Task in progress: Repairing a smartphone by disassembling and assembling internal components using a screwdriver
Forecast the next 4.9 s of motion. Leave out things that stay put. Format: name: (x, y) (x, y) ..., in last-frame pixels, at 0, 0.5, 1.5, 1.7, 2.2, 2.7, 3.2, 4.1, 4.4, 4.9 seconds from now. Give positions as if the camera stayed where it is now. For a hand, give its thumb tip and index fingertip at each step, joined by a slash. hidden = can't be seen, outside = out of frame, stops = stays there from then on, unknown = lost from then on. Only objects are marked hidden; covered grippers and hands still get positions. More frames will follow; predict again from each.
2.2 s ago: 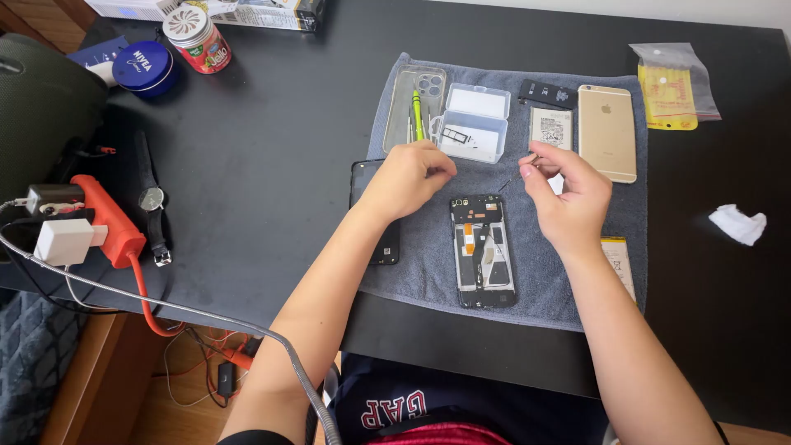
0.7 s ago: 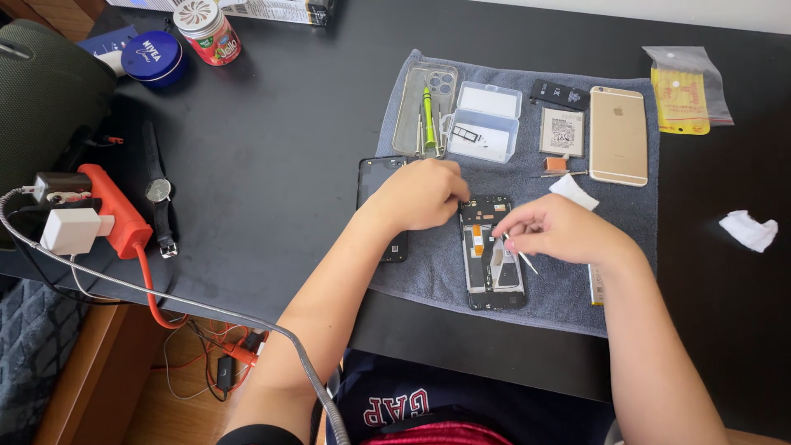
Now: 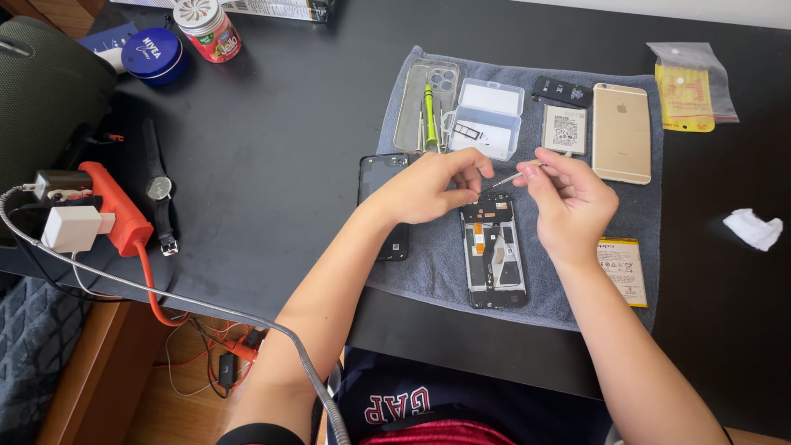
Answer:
thin silver screwdriver: (514, 177) (512, 176) (491, 171) (486, 171) (483, 174) (470, 175) stops
left hand: (474, 197)/(489, 180) (474, 193)/(487, 180) (463, 199)/(477, 182) (460, 196)/(477, 178) (457, 192)/(471, 176) (450, 191)/(451, 191) stops
right hand: (528, 169)/(536, 153) (526, 169)/(534, 153) (500, 170)/(503, 149) (490, 171)/(488, 151) (489, 172)/(486, 152) (474, 171)/(465, 153) stops

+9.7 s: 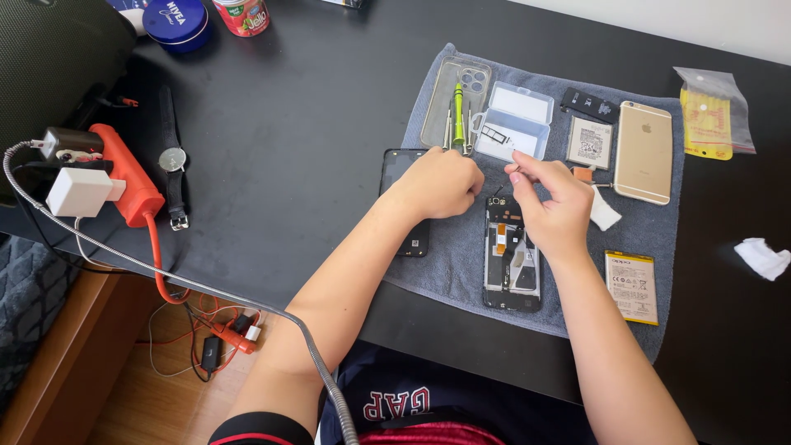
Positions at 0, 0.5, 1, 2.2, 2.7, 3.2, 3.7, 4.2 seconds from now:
thin silver screwdriver: (508, 179) (564, 160) (572, 158) (576, 163) (577, 162) (560, 168) (552, 217) (548, 234)
left hand: (470, 194)/(474, 195) (469, 194)/(471, 196) (502, 137)/(502, 136) (510, 133)/(520, 131) (526, 140)/(514, 130) (492, 177)/(480, 178) (487, 231)/(480, 229) (491, 232)/(483, 229)
right hand: (516, 172)/(515, 155) (579, 150)/(596, 131) (586, 148)/(604, 129) (594, 148)/(610, 131) (592, 148)/(608, 131) (566, 155)/(580, 137) (542, 200)/(532, 189) (535, 221)/(525, 212)

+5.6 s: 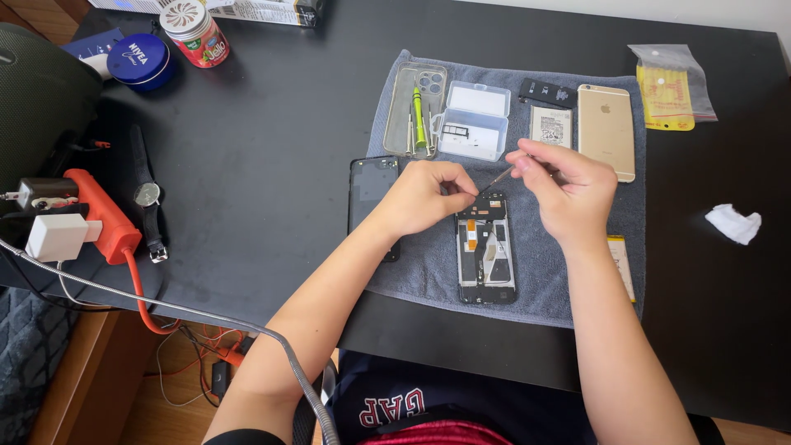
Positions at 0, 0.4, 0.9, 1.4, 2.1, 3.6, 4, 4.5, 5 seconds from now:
thin silver screwdriver: (501, 177) (504, 177) (508, 177) (519, 184) (513, 190) (516, 189) (522, 190) (528, 185) (528, 185)
left hand: (469, 199)/(475, 196) (471, 199)/(475, 196) (482, 202)/(487, 183) (497, 212)/(509, 191) (500, 221)/(506, 202) (485, 211)/(508, 196) (499, 217)/(504, 217) (498, 211)/(499, 222) (496, 208)/(496, 203)
right hand: (521, 160)/(522, 145) (523, 161)/(525, 145) (529, 161)/(530, 143) (531, 167)/(533, 153) (525, 186)/(512, 179) (527, 184)/(523, 173) (530, 184)/(526, 174) (537, 181)/(530, 169) (541, 174)/(538, 164)

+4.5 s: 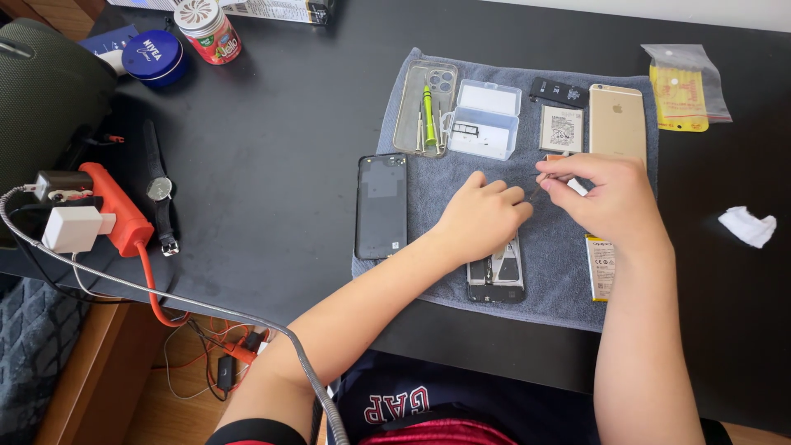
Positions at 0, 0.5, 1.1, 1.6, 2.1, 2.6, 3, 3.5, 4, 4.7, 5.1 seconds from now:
thin silver screwdriver: (539, 185) (539, 185) (546, 180) (547, 179) (546, 180) (543, 178) (532, 182) (534, 182) (528, 191) stops
left hand: (507, 211)/(509, 222) (506, 208)/(506, 203) (513, 204)/(509, 199) (515, 199)/(509, 196) (516, 201)/(511, 198) (512, 199)/(509, 196) (505, 199)/(508, 194) (509, 205)/(514, 194) stops
right hand: (547, 181)/(541, 169) (552, 174)/(550, 164) (563, 167)/(570, 151) (568, 165)/(577, 148) (567, 165)/(574, 151) (564, 162)/(572, 146) (550, 164)/(551, 157) (550, 162)/(548, 156) (536, 185)/(530, 177) stops

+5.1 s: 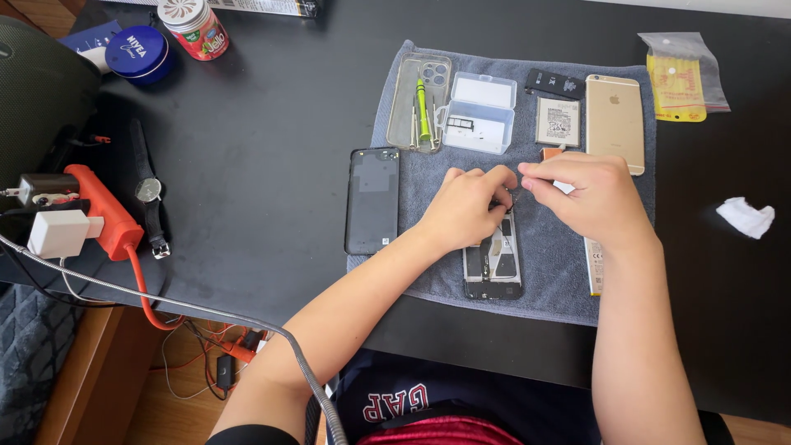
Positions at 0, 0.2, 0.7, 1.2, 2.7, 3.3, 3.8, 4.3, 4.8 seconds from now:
left hand: (496, 207)/(512, 189) (495, 207)/(512, 190) (498, 212)/(511, 195) (478, 197)/(501, 179) (475, 215)/(476, 204) stops

